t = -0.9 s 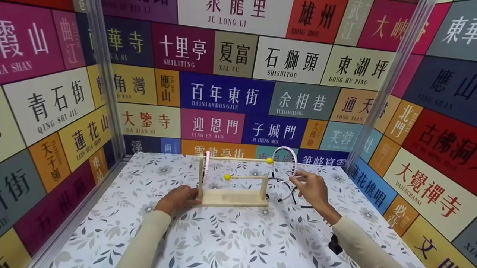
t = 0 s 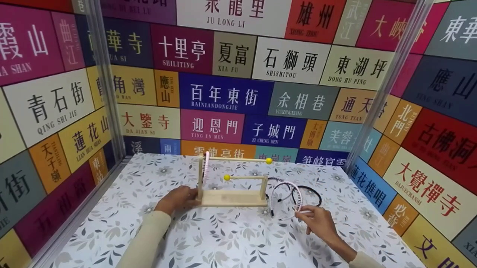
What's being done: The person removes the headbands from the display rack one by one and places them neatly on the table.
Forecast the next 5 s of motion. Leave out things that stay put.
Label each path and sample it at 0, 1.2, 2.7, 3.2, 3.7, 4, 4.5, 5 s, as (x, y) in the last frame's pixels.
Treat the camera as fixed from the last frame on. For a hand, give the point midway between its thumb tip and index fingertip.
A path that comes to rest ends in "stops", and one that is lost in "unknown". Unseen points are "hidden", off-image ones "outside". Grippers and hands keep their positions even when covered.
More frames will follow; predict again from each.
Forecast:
white and dark toothed headband: (285, 199) (281, 218) stops
right hand: (300, 207) (301, 219) (266, 184) (241, 179) (219, 174) (213, 172) (207, 172) (212, 172)

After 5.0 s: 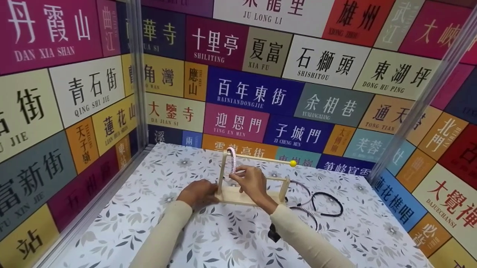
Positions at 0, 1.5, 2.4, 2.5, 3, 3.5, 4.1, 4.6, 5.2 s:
pale pink toothed headband: (231, 163) (269, 157) (301, 161) (302, 161) (320, 174) (334, 197) (340, 223) (348, 231) (342, 237)
right hand: (235, 169) (282, 163) (316, 166) (319, 167) (339, 180) (355, 203) (363, 231) (374, 236) (368, 241)

